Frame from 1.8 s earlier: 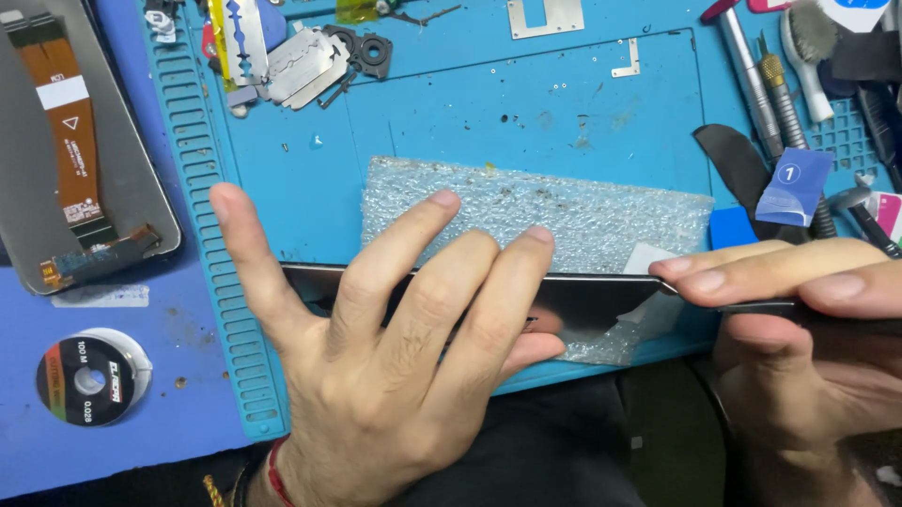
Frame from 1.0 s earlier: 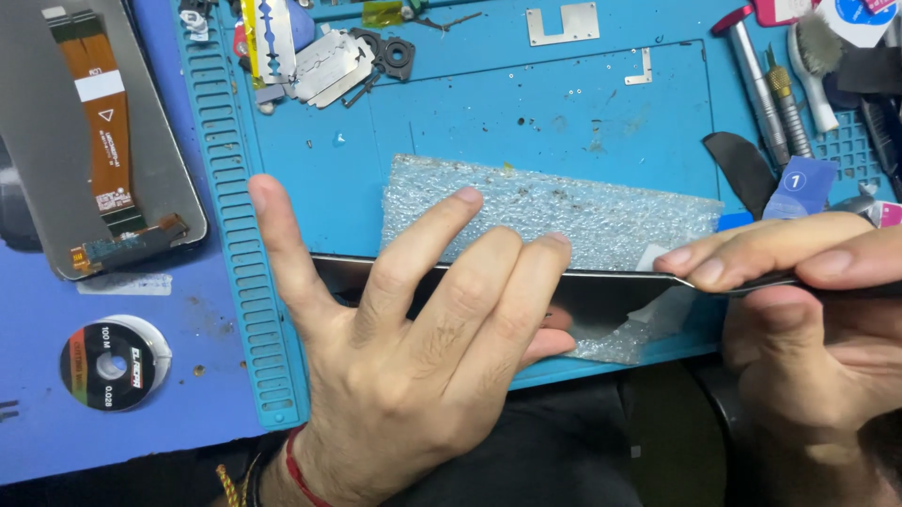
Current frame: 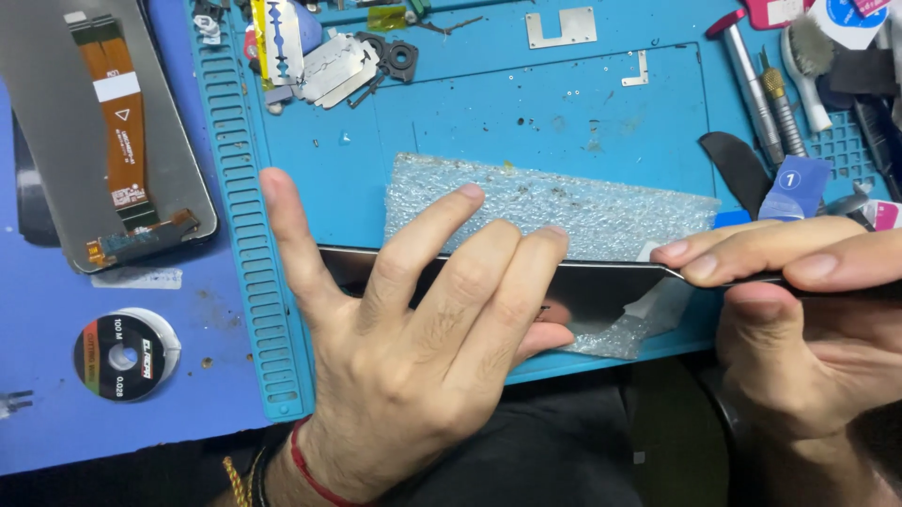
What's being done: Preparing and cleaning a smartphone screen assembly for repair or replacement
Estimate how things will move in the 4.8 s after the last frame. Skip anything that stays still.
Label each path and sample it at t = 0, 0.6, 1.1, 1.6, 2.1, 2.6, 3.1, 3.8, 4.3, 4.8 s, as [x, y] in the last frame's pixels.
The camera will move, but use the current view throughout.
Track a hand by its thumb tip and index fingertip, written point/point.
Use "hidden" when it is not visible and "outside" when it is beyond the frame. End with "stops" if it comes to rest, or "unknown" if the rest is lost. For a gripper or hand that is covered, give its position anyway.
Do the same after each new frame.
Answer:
black smartphone screen panel: [490, 292] [494, 285] [488, 286] [489, 294] [483, 292] [475, 293] [465, 288] stops
black fine-tipped tweezers: [786, 287] [780, 291] [778, 268] [793, 264] [788, 265] [781, 260] [782, 253] [778, 244] [772, 245] [772, 238]
left hand: [593, 332]/[550, 236] [603, 322]/[552, 230] [597, 331]/[549, 227] [592, 338]/[549, 234] [589, 335]/[547, 233] [573, 335]/[544, 235] [564, 334]/[539, 234] [559, 343]/[536, 230] [567, 342]/[537, 231] [566, 355]/[534, 231]
right hand: [764, 283]/[737, 271] [736, 281]/[711, 279] [751, 270]/[758, 260] [755, 268]/[750, 245] [760, 266]/[804, 252] [762, 261]/[801, 246] [753, 251]/[781, 249] [736, 246]/[742, 255] [724, 246]/[759, 233] [711, 235]/[699, 238]

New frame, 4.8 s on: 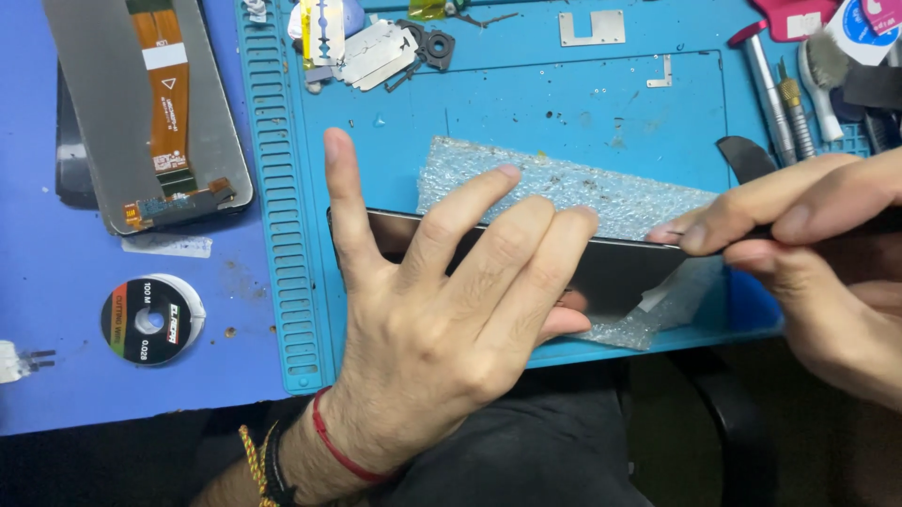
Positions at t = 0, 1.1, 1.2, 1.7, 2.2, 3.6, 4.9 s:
black fine-tipped tweezers: [789, 237] [789, 221] [799, 220] [801, 224] [827, 258] outside outside
small white cleaning wipe: [660, 293] [660, 293] [660, 293] [660, 293] [660, 293] [660, 293] [689, 236]
left hand: [612, 320]/[576, 212] [618, 321]/[580, 213] [620, 323]/[581, 214] [622, 319]/[581, 216] [626, 317]/[586, 187] [640, 313]/[592, 194] [617, 324]/[586, 192]
right hand: [733, 230]/[719, 235] [728, 222]/[751, 222] [752, 220]/[789, 188] [763, 219]/[796, 188] [843, 227]/[806, 211] [687, 274]/[731, 202] [693, 249]/[750, 180]

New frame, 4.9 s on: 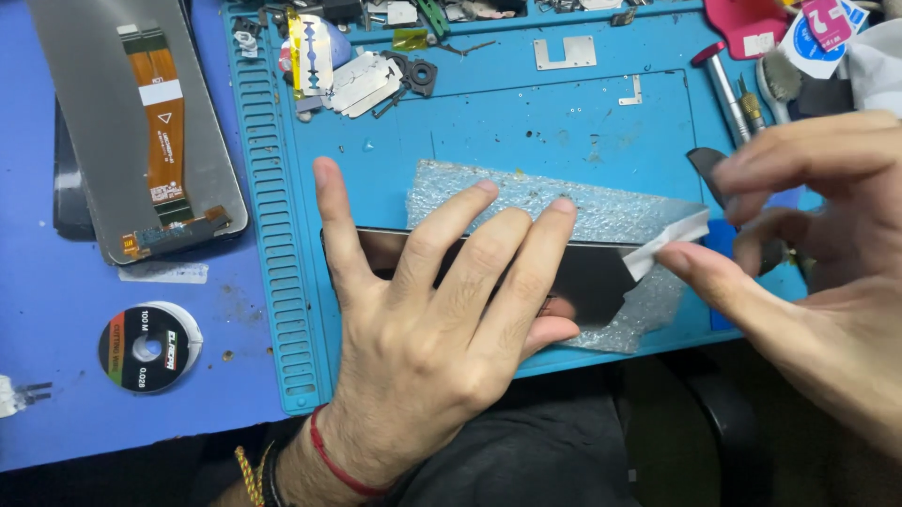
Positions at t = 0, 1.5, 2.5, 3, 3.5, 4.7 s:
black smartphone screen panel: [486, 275] [490, 276] [483, 288] [477, 297] [459, 300] [446, 358]
small white cleaning wipe: [665, 242] [670, 274] [611, 280] [656, 289] [519, 295] [485, 335]
translucent foam padding sheet: [552, 251] [552, 251] [552, 251] [552, 251] [540, 251] [495, 288]
left hand: [597, 329]/[565, 206] [594, 321]/[567, 213] [594, 330]/[561, 214] [516, 344]/[423, 204] [471, 299]/[416, 251] [454, 356]/[404, 320]
right hand: [670, 254]/[717, 188] [669, 260]/[667, 254] [657, 269]/[639, 250] [674, 272]/[656, 249] [569, 269]/[559, 248] [521, 306]/[514, 295]

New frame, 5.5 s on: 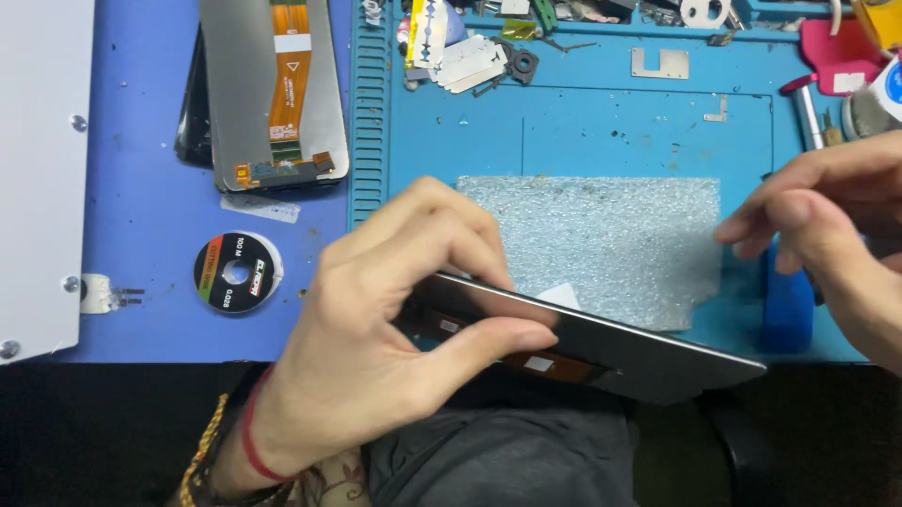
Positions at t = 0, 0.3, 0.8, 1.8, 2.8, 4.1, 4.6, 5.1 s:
black smartphone screen panel: [571, 342] [490, 181] [538, 215] [610, 282] [566, 282] [564, 279] [550, 266] [521, 272]
small white cleaning wipe: [558, 299] [558, 299] [539, 311] [765, 280] [693, 284] [675, 282] [596, 269] [503, 253]
left hand: [550, 323]/[494, 292] [452, 177]/[386, 153] [505, 200]/[450, 178] [595, 282]/[564, 252] [582, 282]/[543, 256] [581, 280]/[542, 254] [574, 277]/[507, 148] [556, 283]/[517, 145]
right hand: [758, 189]/[726, 234] [763, 254]/[741, 239] [576, 313]/[550, 290] [795, 297]/[760, 243] [731, 304]/[712, 250] [710, 291]/[680, 260] unknown

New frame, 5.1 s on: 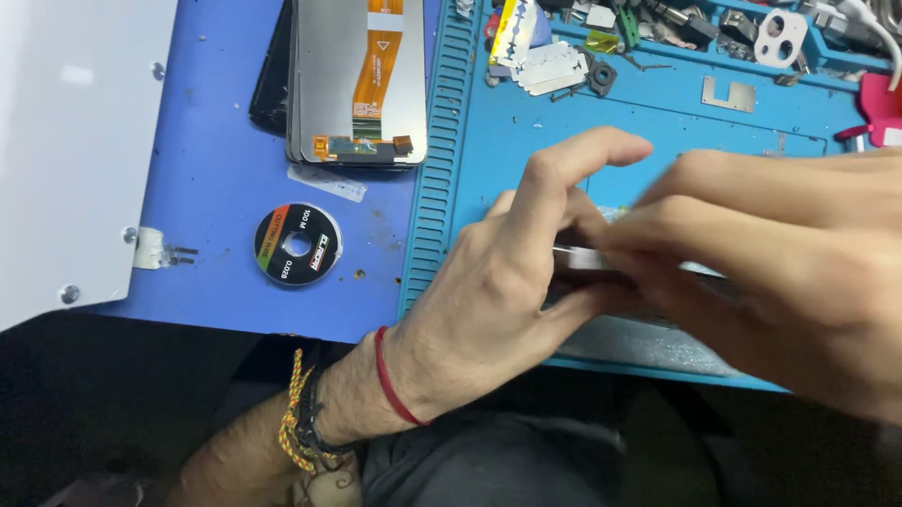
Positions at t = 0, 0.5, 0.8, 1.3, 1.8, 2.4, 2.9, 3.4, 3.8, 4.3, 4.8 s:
black smartphone screen panel: [599, 279] [568, 286] [653, 288] [701, 285] [686, 289] [686, 293] [701, 280] [691, 278] stops
small white cleaning wipe: [585, 258] [743, 284] [795, 293] [777, 332] stops
left hand: [625, 294]/[625, 154] [628, 287]/[618, 135] [641, 300]/[609, 133] [672, 282]/[660, 251] [659, 278]/[641, 259] [664, 276]/[644, 261] [669, 276]/[655, 255] [662, 276]/[648, 255] stops
right hand: [592, 248]/[576, 241] [588, 245]/[560, 236] [802, 289]/[783, 298] [819, 335]/[820, 315] outside outside unknown

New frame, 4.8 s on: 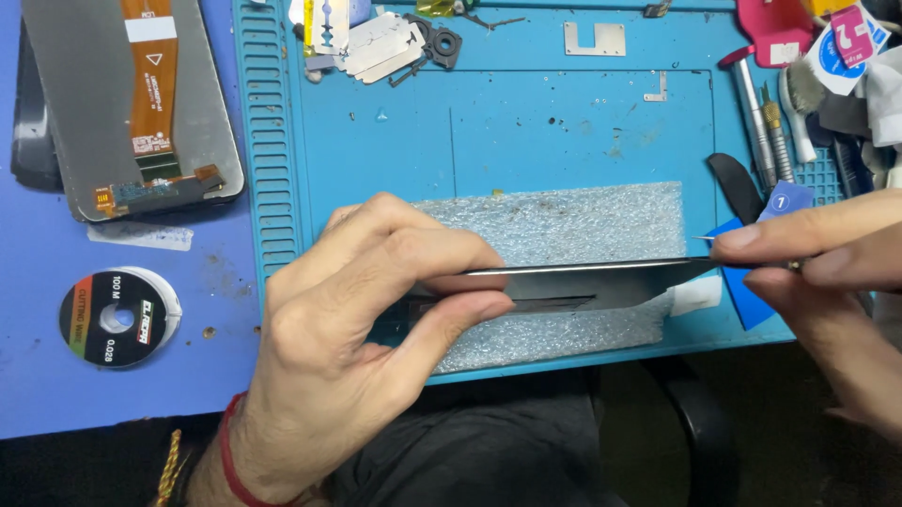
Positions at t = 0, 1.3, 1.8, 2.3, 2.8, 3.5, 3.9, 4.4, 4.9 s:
black fine-tipped tweezers: [815, 259] hidden hidden [827, 242] [826, 250] [819, 239] [815, 234] [806, 234] [824, 237]
left hand: [509, 289]/[492, 276] [504, 282]/[488, 258] [512, 280]/[499, 262] stops

